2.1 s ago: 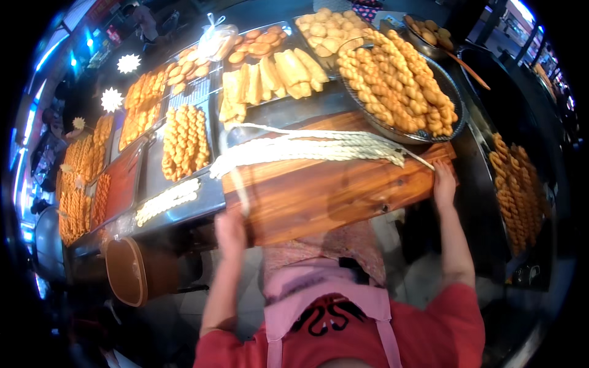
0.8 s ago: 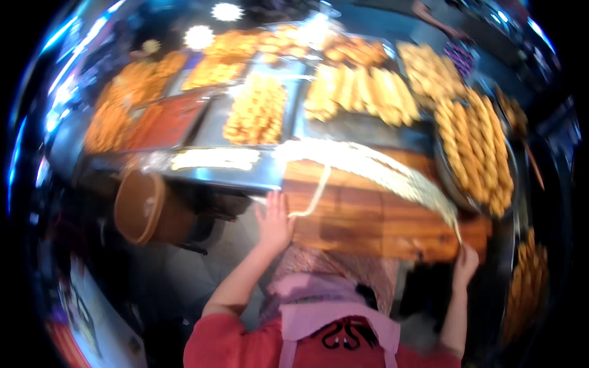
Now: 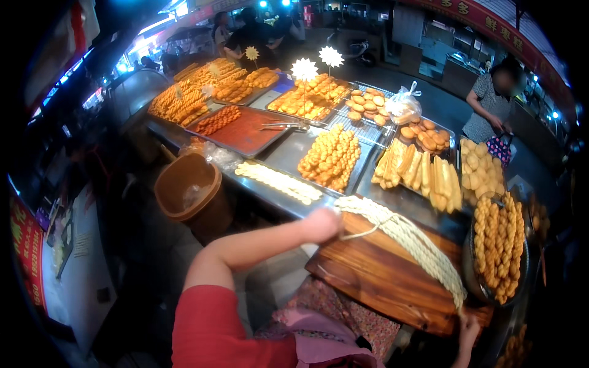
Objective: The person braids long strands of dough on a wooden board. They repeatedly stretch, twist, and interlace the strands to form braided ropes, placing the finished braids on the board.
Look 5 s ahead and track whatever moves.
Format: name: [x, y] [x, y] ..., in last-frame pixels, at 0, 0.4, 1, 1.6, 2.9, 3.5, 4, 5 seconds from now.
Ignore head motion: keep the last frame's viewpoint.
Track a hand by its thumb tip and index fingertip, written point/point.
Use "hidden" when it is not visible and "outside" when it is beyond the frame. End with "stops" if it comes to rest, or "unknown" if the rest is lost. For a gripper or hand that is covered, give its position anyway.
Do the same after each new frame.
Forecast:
twisted raw dough strand: [410, 227] [412, 230] [410, 229] [413, 233] [376, 290] [394, 279] [384, 282] [370, 265]
left hand: [334, 230]/[338, 225] [332, 271]/[334, 263] [345, 220]/[348, 216] [337, 235]/[335, 222] [189, 124]/[183, 125] [255, 106]/[251, 98] [326, 248]/[344, 243] [309, 215]/[306, 211]
right hand: [466, 319]/[467, 321] [459, 334]/[466, 328] [477, 319]/[480, 317] [460, 324]/[471, 318] [460, 333]/[467, 327] [491, 342]/[489, 340] [454, 298]/[456, 285] [415, 311]/[417, 313]

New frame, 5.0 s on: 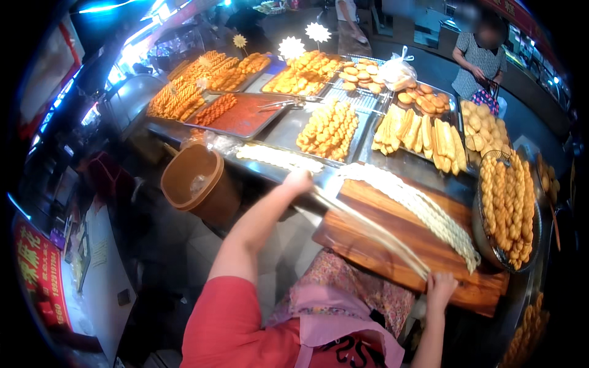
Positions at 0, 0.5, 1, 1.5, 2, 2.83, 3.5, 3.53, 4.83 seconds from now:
twisted raw dough strand: [377, 231] [400, 200] [393, 256] [377, 251] [314, 211] [278, 166] stops
twisted raw dough strand: hidden hidden hidden hidden hidden hidden [413, 212] [415, 212] [429, 237]
left hand: [312, 188]/[309, 185] [355, 113]/[347, 110] [339, 223]/[337, 217] [317, 214]/[322, 211] [254, 208]/[260, 200] [277, 171]/[276, 159] [344, 179]/[342, 172] [346, 177]/[343, 170] [324, 229]/[325, 218]
right hand: [429, 277]/[432, 279] [425, 282]/[430, 278] [455, 298]/[458, 298] [449, 279]/[463, 263] [379, 223]/[383, 214] [349, 229]/[347, 218] [357, 244]/[358, 233] [360, 242]/[361, 230] [475, 296]/[483, 288]

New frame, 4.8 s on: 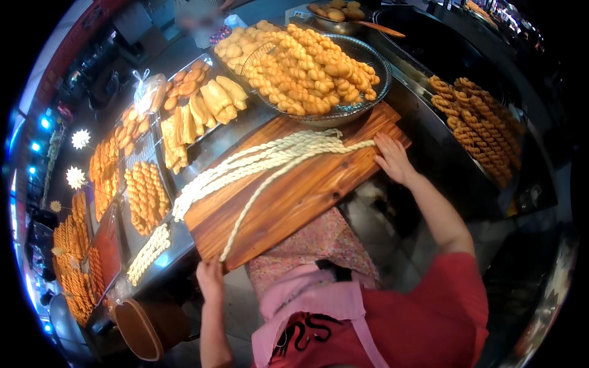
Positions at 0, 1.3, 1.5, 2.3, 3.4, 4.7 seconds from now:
twisted raw dough strand: [279, 173] [265, 194] [264, 195] [222, 190] [255, 194] [261, 232]
left hand: [216, 261]/[207, 253] [215, 232]/[211, 223] [214, 228]/[211, 223] [107, 262]/[106, 254] [206, 231]/[204, 236] [228, 243]/[226, 235]
right hand: [379, 153]/[378, 140] [330, 174]/[329, 165] [328, 166]/[331, 165] [352, 169]/[350, 154] [321, 167]/[321, 155] [315, 208]/[316, 200]

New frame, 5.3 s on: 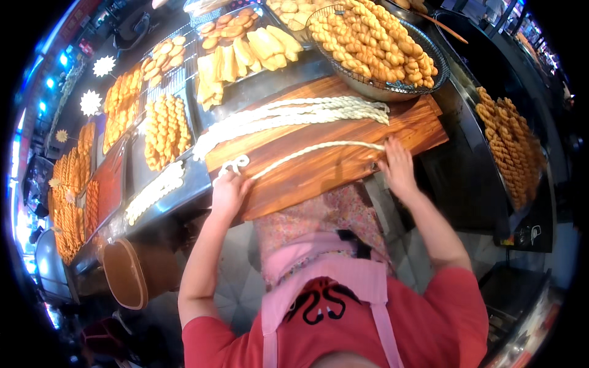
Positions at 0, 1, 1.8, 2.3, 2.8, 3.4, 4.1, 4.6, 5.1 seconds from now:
twisted raw dough strand: [308, 149] [295, 161] [289, 129] [306, 138] [303, 138] [300, 142] [286, 139] [277, 197] [288, 176]
left hand: [249, 177]/[243, 175] [247, 183]/[248, 170] [216, 120]/[216, 114] [231, 177]/[212, 165] [186, 155]/[187, 152] [213, 167]/[196, 158] [184, 222]/[178, 213] [172, 223]/[168, 224] [163, 235]/[159, 235]
right hand: [384, 158]/[389, 141] [343, 138]/[346, 124] [419, 106]/[421, 107] [427, 118]/[437, 112] [418, 122]/[419, 121] [422, 129]/[429, 117] [449, 114]/[452, 102] [337, 185]/[327, 170] [416, 125]/[421, 125]

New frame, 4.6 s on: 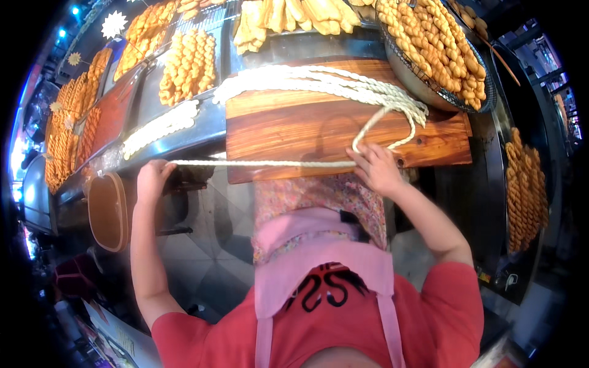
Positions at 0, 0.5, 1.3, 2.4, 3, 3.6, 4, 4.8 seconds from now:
twisted raw dough strand: [294, 164] [311, 145] [355, 108] [353, 116] [365, 116] [354, 114] [350, 110] [285, 130]
left hand: [172, 166]/[167, 165] [158, 175]/[153, 175] [246, 159]/[245, 149] [247, 159]/[235, 141] [202, 99]/[202, 96] [224, 116]/[212, 104] [179, 134]/[179, 133] [71, 128]/[68, 131]
right hand: [357, 169]/[352, 150] [446, 137]/[451, 139] [442, 144]/[450, 135] [445, 153]/[452, 142] [469, 128]/[470, 124] [449, 143]/[455, 130] [489, 152]/[487, 151] [414, 130]/[417, 128]

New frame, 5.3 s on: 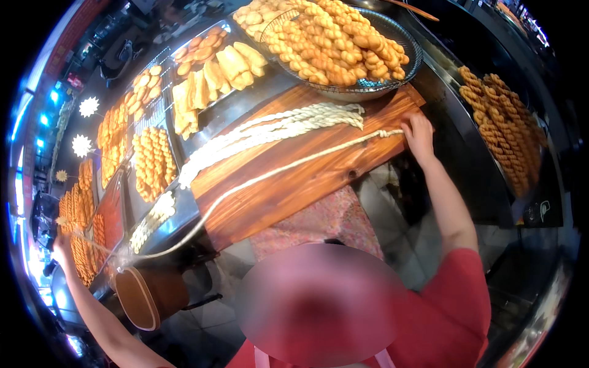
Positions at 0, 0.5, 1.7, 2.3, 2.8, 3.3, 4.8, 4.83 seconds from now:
twisted raw dough strand: [241, 187] [242, 172] [243, 197] [272, 204] [225, 187] [198, 153] [258, 213] [256, 214]
left hand: [68, 234]/[65, 237] [68, 208]/[67, 214] [140, 210]/[139, 204] [227, 196]/[227, 188] [173, 215]/[168, 217] [101, 150]/[96, 153] [191, 240]/[192, 231] [190, 241]/[191, 232]
right hand: [405, 128]/[406, 114] [428, 103]/[425, 97] [477, 25]/[469, 13] [281, 186]/[277, 186] [301, 170]/[302, 167] [311, 170]/[310, 163] [360, 155]/[353, 131] [349, 147]/[342, 122]

